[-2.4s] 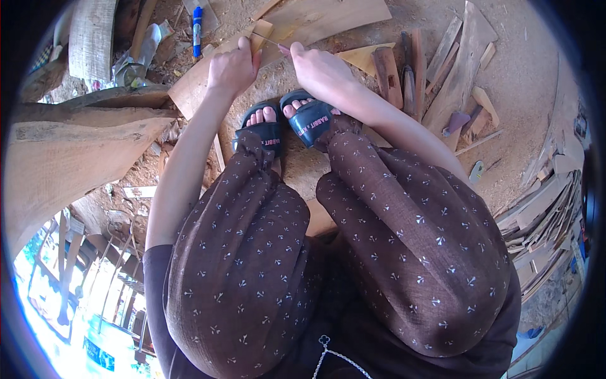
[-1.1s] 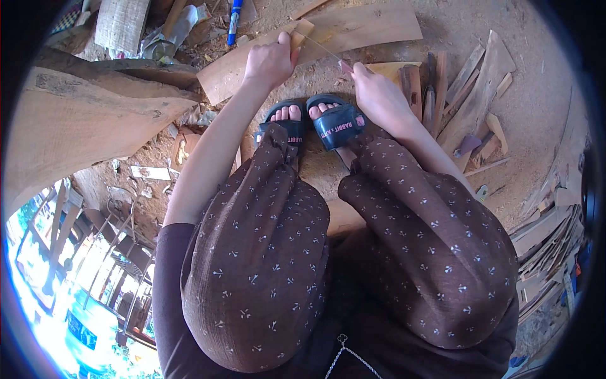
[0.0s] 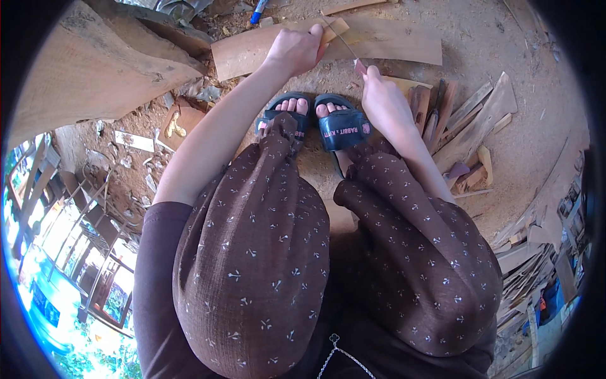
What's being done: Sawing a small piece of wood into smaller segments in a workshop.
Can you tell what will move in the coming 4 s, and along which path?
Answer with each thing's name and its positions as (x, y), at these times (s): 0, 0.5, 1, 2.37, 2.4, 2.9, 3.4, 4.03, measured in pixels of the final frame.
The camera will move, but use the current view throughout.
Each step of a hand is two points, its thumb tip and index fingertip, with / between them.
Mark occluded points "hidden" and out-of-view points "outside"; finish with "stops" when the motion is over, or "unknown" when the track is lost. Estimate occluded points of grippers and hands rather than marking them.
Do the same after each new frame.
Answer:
small hand saw with reddish handle: (351, 52) (349, 50) (336, 33) (361, 65) stops
right hand: (370, 83)/(373, 81) (366, 80)/(369, 78) (351, 61)/(355, 63) (374, 92)/(377, 92) (377, 98)/(381, 97) (377, 105)/(379, 101) (371, 94)/(376, 94) (373, 98)/(376, 96)

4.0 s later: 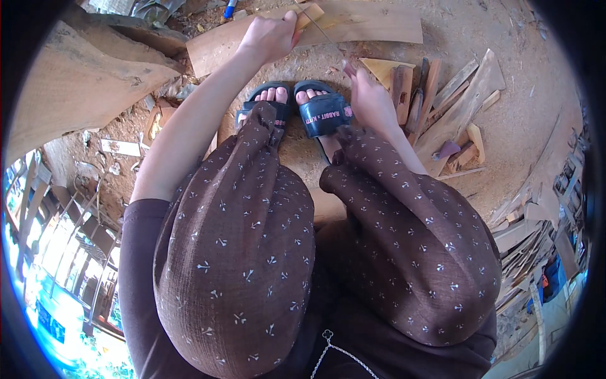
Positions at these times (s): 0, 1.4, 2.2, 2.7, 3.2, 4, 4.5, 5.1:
small hand saw with reddish handle: (337, 50) (321, 31) (321, 32) (321, 32) (326, 38) (335, 45) stops
left hand: (299, 31)/(286, 24) (299, 35)/(289, 9) (302, 37)/(296, 7) (302, 37)/(295, 8) (304, 39)/(293, 25) stops
right hand: (353, 80)/(357, 78) (337, 56)/(343, 58) (337, 57)/(344, 60) (337, 57)/(345, 60) (340, 64)/(347, 66) (348, 69)/(356, 72) (353, 71)/(360, 72) (356, 70)/(360, 70)

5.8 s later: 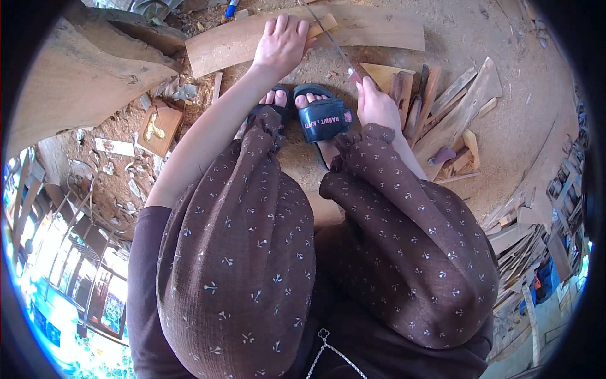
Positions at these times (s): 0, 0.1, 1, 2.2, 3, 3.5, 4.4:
small hand saw with reddish handle: (345, 60) (342, 53) (329, 38) (344, 55) (330, 36) (342, 58) (335, 53)
small light wood block: (314, 28) (310, 23) (309, 23) (308, 21) (309, 23) (301, 16) (298, 16)
left hand: (314, 40)/(302, 28) (314, 36)/(301, 26) (309, 35)/(296, 25) (308, 34)/(294, 22) (312, 36)/(298, 24) (304, 29)/(290, 17) (296, 28)/(280, 13)
right hand: (356, 87)/(364, 89) (355, 80)/(363, 83) (343, 63)/(347, 63) (358, 81)/(360, 80) (344, 60)/(349, 61) (355, 87)/(360, 86) (349, 80)/(354, 82)

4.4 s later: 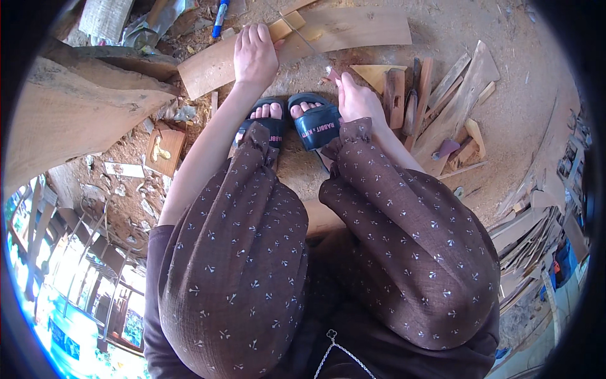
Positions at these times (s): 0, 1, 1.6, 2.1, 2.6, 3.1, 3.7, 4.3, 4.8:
small hand saw with reddish handle: (322, 60) (314, 50) (327, 56) (333, 58) (316, 43) (309, 36) (317, 44) (333, 60) (332, 58)
right hand: (339, 85)/(345, 86) (330, 74)/(336, 75) (342, 82)/(348, 83) (349, 81)/(354, 81) (332, 64)/(337, 65) (326, 57)/(332, 59) (335, 68)/(340, 69) (350, 83)/(354, 84) (346, 80)/(351, 79)

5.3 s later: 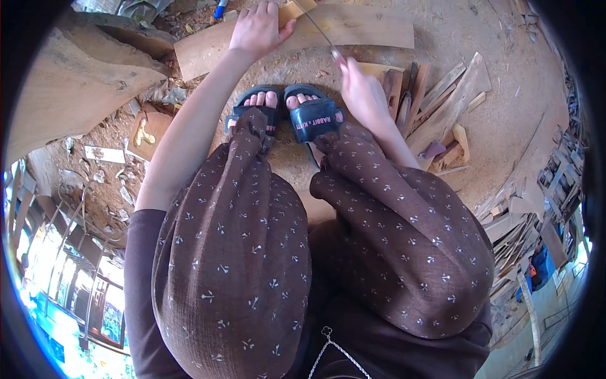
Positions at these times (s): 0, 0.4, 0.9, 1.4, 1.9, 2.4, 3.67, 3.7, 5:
small hand saw with reddish handle: (329, 44) (325, 29) (316, 39) (308, 25) (309, 28) (313, 32) (313, 27) (312, 26) (315, 32)
right hand: (343, 68)/(348, 69) (342, 51)/(348, 55) (328, 61)/(333, 64) (320, 44)/(325, 47) (322, 50)/(327, 51) (327, 56)/(330, 56) (324, 51)/(328, 55) (323, 51)/(328, 55) (330, 58)/(333, 58)

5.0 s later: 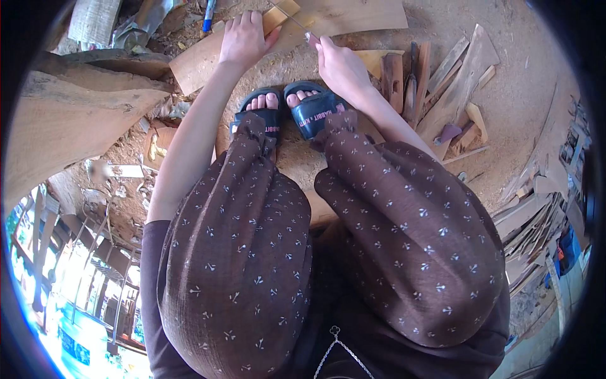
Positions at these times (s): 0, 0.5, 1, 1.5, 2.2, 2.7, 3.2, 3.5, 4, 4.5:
small hand saw with reddish handle: (302, 28) (372, 54) (327, 45) (315, 44) (304, 28) (308, 36) (291, 20) (310, 38) (295, 25) (312, 38)
left hand: (277, 29)/(259, 14) (279, 27)/(257, 12) (272, 21)/(258, 13) (268, 24)/(253, 14) (268, 23)/(252, 15) (268, 23)/(253, 15) (266, 22)/(251, 17) (264, 22)/(249, 18) (267, 21)/(251, 18) (270, 25)/(254, 17)
right hand: (322, 52)/(326, 51) (376, 82)/(375, 82) (341, 70)/(345, 72) (330, 66)/(335, 64) (318, 46)/(323, 48) (323, 53)/(327, 56) (306, 43)/(307, 42) (325, 59)/(328, 59) (308, 43)/(311, 43) (329, 62)/(331, 59)

